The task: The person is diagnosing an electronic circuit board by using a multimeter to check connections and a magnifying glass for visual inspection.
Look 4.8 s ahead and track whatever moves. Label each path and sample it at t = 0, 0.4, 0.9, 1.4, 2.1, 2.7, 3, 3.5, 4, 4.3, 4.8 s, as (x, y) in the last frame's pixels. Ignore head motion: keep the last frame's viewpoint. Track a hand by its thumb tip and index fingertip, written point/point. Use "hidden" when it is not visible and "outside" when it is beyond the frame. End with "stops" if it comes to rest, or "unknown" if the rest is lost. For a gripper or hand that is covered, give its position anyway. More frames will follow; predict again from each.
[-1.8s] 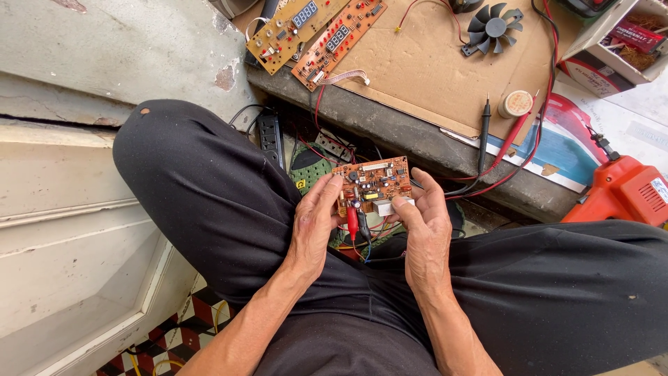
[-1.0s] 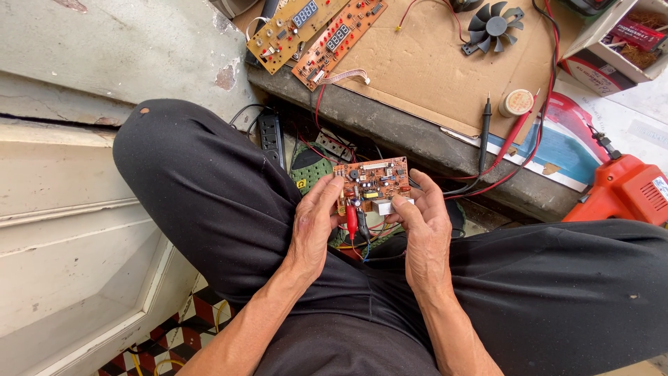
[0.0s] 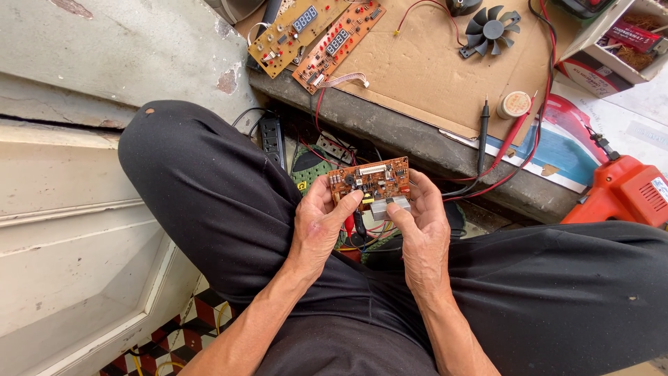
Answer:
brown circuit board with heatsink and clipped leads: (371, 185) (370, 184) (370, 184) (369, 185) (404, 160) outside outside (405, 26) (389, 40) (396, 48) (417, 38)
left hand: (362, 195)/(352, 181) (361, 194)/(352, 183) (359, 194)/(353, 184) (359, 194)/(352, 182) (393, 164)/(387, 144) outside outside (378, 18)/(384, 10) (361, 32)/(360, 22) (361, 29)/(373, 36) (375, 37)/(368, 37)
right hand: (383, 204)/(408, 167) (387, 203)/(408, 168) (389, 204)/(407, 171) (388, 201)/(404, 171) (433, 177)/(457, 140) (567, 12)/outside outside (419, 38)/(449, 10) (394, 70)/(436, 14) (405, 64)/(440, 31) (411, 84)/(446, 34)

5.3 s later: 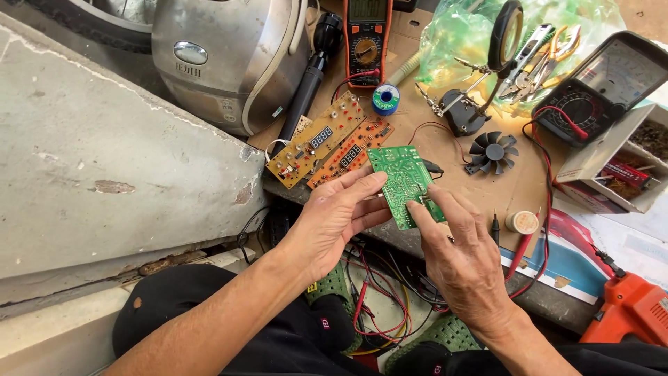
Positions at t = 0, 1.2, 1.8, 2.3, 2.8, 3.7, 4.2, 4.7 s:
brown circuit board with heatsink and clipped leads: (405, 186) (402, 187) (403, 191) (403, 191) (403, 193) (406, 189) (417, 190) (448, 192)
left hand: (378, 180)/(391, 169) (378, 182)/(391, 167) (381, 183)/(393, 168) (380, 185)/(393, 166) (380, 187)/(393, 172) (387, 182)/(391, 160) (402, 189)/(401, 155) (422, 193)/(415, 157)
right hand: (427, 228)/(410, 205) (406, 236)/(429, 184) (407, 237)/(424, 187) (407, 237)/(425, 187) (405, 239)/(427, 187) (400, 244)/(427, 181) (421, 241)/(427, 179) (459, 225)/(443, 192)

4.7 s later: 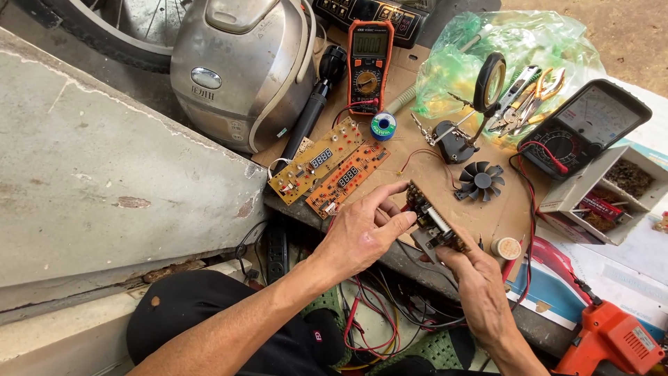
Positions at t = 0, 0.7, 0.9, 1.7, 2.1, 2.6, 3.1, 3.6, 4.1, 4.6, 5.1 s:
brown circuit board with heatsink and clipped leads: (435, 220) (449, 228) (451, 226) (451, 232) stops
left hand: (410, 221)/(406, 188) (411, 199)/(417, 201) (415, 200)/(420, 204) (420, 209)/(422, 215) (419, 210)/(421, 216) (417, 207)/(420, 216) (421, 215)/(418, 213) (420, 213)/(419, 213) (419, 213)/(420, 211) (423, 209)/(417, 206) (426, 209)/(419, 206)
right hand: (444, 251)/(432, 220) (472, 246)/(458, 233) (475, 242)/(474, 240) (476, 247)/(466, 224) (476, 247)/(467, 224) (474, 244)/(467, 225) (474, 243)/(466, 225) (474, 242)/(466, 221) (474, 243)/(464, 225) (469, 243)/(462, 224) (467, 243)/(462, 225)

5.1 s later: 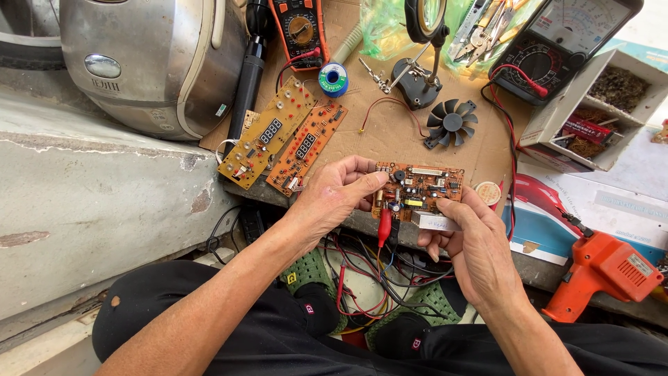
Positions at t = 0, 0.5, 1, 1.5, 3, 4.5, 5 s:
brown circuit board with heatsink and clipped leads: (419, 193) (418, 194) (417, 194) (415, 194) (411, 196) (404, 199) (413, 196)
left hand: (387, 175)/(384, 171) (384, 174)/(380, 170) (382, 175)/(380, 171) (380, 173)/(379, 170) (391, 190)/(374, 177) (386, 190)/(369, 182) (398, 189)/(383, 178)
right hand: (443, 205)/(437, 183) (441, 205)/(435, 182) (439, 205)/(433, 187) (438, 204)/(433, 190) (429, 208)/(421, 191) (423, 210)/(413, 198) (428, 209)/(419, 188)

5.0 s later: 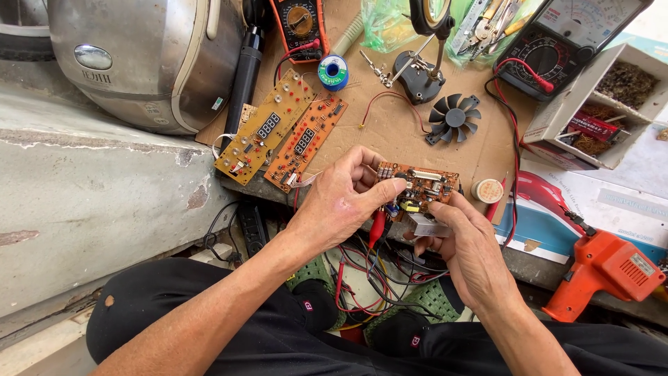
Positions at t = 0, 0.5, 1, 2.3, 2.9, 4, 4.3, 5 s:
brown circuit board with heatsink and clipped leads: (417, 193) (416, 189) (411, 185) (411, 192) (406, 177) (359, 179) (353, 199) (311, 241)
magnifying glass on helping-hands stand: (432, 43) (432, 43) (432, 43) (432, 43) (432, 43) (432, 43) (442, 43) (371, 281)
left hand: (404, 186)/(387, 174) (401, 183)/(394, 177) (399, 187)/(389, 178) (397, 198)/(395, 190) (386, 187)/(386, 178) (332, 185)/(343, 171) (331, 204)/(339, 189) (308, 275)/(309, 237)
right hand: (433, 206)/(424, 185) (432, 199)/(429, 176) (424, 189)/(427, 178) (417, 193)/(417, 190) (426, 189)/(426, 174) (463, 71)/(475, 29) (443, 67)/(434, 56) (374, 324)/(382, 285)

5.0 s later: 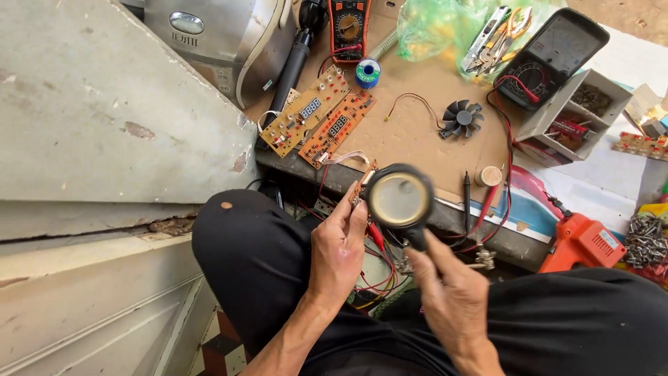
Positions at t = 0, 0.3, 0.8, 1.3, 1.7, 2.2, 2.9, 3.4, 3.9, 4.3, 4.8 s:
brown circuit board with heatsink and clipped leads: (364, 186) (369, 209) (369, 211) (369, 211) (370, 214) (365, 199) (363, 198) (382, 217) (380, 237) stops
magnifying glass on helping-hands stand: (412, 221) (385, 230) (386, 228) (385, 230) (387, 232) (508, 118) (464, 51) (464, 51) hidden hidden hidden
left hand: (364, 210)/(359, 187) (360, 231)/(364, 220) (360, 226)/(359, 197) (362, 225)/(365, 211) (363, 227)/(366, 212) (342, 210)/(354, 199) (338, 215)/(345, 198) (352, 235)/(353, 217) (356, 248)/(362, 231) stops
right hand: (413, 259)/(420, 227) (388, 266)/(393, 236) (388, 265)/(397, 234) (388, 264)/(396, 235) (388, 267)/(396, 236) (508, 127)/(515, 133) (463, 66)/(480, 43) (406, 214)/(402, 194) (412, 231)/(409, 210) (406, 231)/(407, 208) (399, 228)/(407, 206)

